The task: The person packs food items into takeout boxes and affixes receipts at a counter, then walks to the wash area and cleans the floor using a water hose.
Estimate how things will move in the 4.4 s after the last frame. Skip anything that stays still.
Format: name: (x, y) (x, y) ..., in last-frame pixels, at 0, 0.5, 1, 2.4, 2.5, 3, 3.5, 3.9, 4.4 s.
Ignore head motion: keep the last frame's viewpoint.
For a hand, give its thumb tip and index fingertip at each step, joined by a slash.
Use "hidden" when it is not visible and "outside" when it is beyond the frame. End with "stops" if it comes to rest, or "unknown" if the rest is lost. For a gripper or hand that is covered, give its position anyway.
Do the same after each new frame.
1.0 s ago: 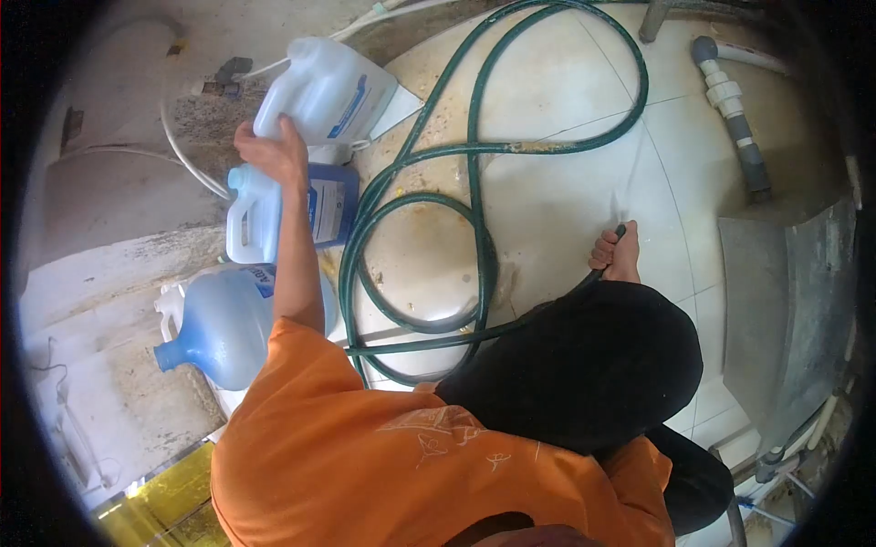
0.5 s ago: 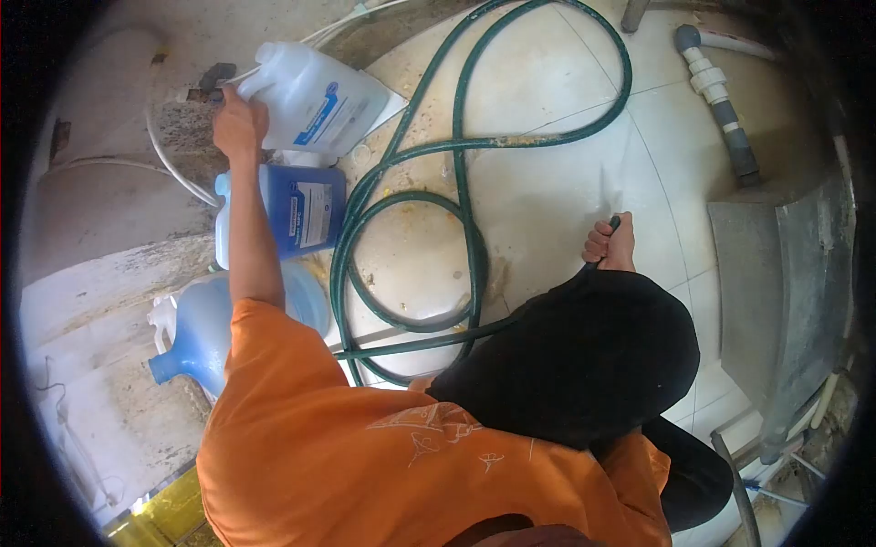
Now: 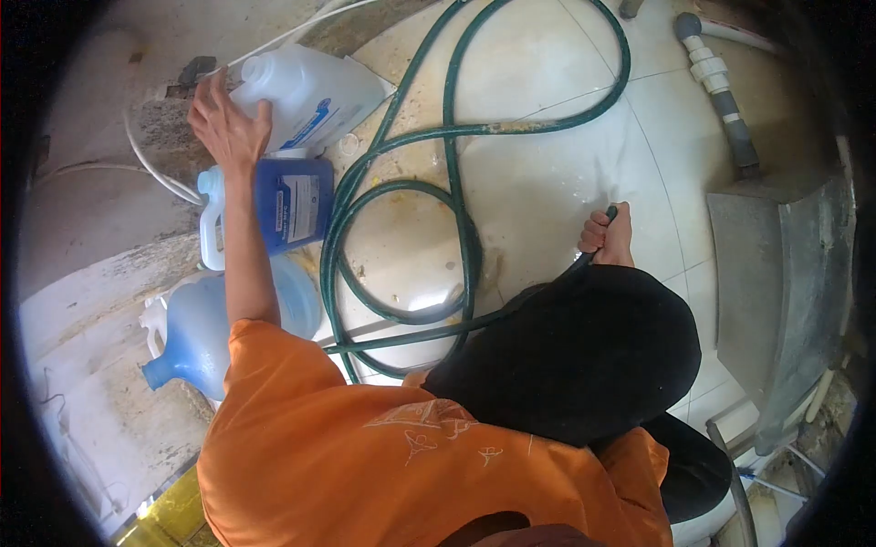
green water hose: (458, 226) (468, 203) (499, 231) (548, 195) (552, 192) (607, 202) (593, 184) (603, 199) (574, 134)
left hand: (260, 99)/(224, 70) (353, 121)/(350, 104) (565, 149)/(576, 132) (567, 155)/(587, 141) (566, 155)/(586, 141) (564, 156)/(583, 141) (566, 156)/(581, 142) (565, 159)/(581, 142) (559, 158)/(575, 146)
right hand: (616, 200)/(609, 223) (653, 182)/(639, 201) (734, 121)/(712, 123) (748, 139)/(750, 140) (749, 139)/(751, 142) (746, 65)/(744, 72) (646, 69)/(640, 84) (645, 35)/(643, 54) (615, 1)/(611, 18)

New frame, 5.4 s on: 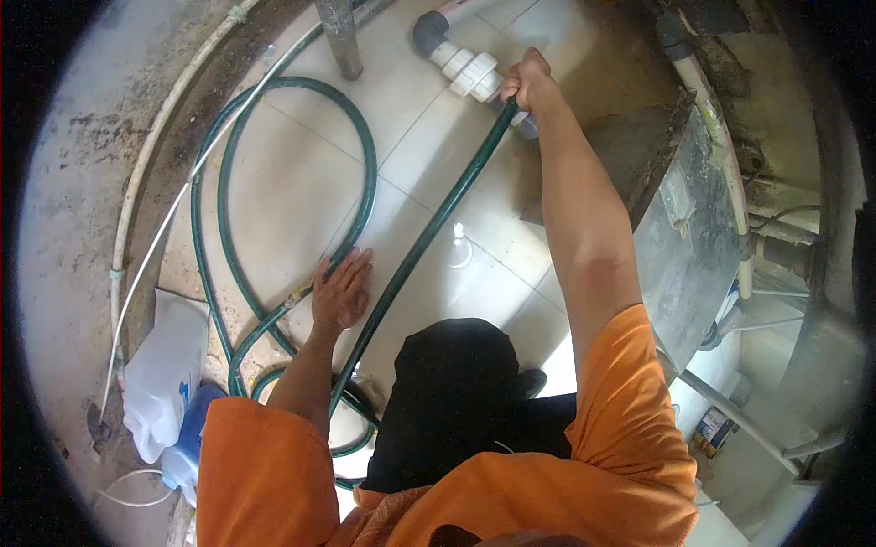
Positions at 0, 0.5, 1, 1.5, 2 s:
green water hose: (386, 294) (388, 297) (392, 305) (393, 302) (381, 321)
right hand: (528, 51)/(520, 66) (550, 74)/(543, 85) (552, 91)/(553, 97) (546, 133)/(560, 107) (422, 171)/(407, 201)

